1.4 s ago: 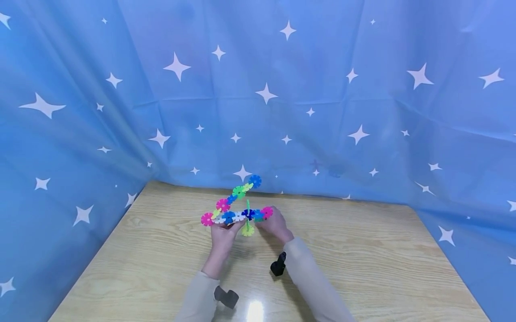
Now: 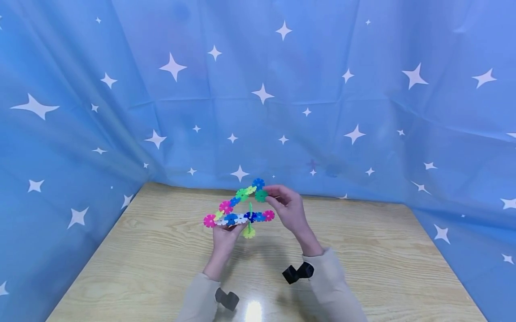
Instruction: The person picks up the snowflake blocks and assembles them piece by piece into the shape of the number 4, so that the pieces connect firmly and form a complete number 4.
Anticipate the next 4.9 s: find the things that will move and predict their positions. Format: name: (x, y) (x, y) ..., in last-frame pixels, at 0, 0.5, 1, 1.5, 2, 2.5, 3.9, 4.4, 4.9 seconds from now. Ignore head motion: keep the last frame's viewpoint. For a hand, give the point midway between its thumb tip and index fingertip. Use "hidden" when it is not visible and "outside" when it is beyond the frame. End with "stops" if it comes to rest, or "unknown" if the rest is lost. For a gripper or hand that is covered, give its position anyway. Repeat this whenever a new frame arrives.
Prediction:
multicolored snowflake block assembly: (238, 214) (238, 214) (239, 214) (237, 217) (238, 219) (242, 214) (259, 225) (263, 230) (266, 232)
dark green snowflake block: (260, 195) (253, 199) (253, 201) (251, 203) (252, 206) (256, 202) (272, 214) (274, 219) (278, 226)
left hand: (250, 219) (249, 217) (250, 217) (250, 220) (251, 224) (255, 218) (255, 211) (265, 219) (267, 220)
right hand: (271, 195) (264, 196) (262, 198) (260, 202) (260, 205) (267, 202) (283, 233) (286, 239) (289, 245)

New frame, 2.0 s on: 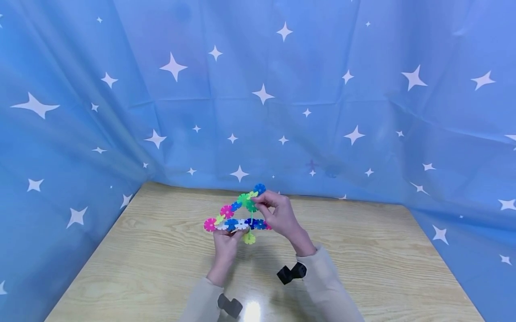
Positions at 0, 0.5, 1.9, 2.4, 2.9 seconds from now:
multicolored snowflake block assembly: (238, 219) (242, 214) (259, 226) (263, 230) (266, 233)
dark green snowflake block: (252, 206) (257, 202) (272, 214) (274, 219) (278, 226)
left hand: (251, 224) (254, 219) (255, 211) (265, 219) (267, 221)
right hand: (260, 205) (267, 202) (283, 233) (286, 239) (289, 245)

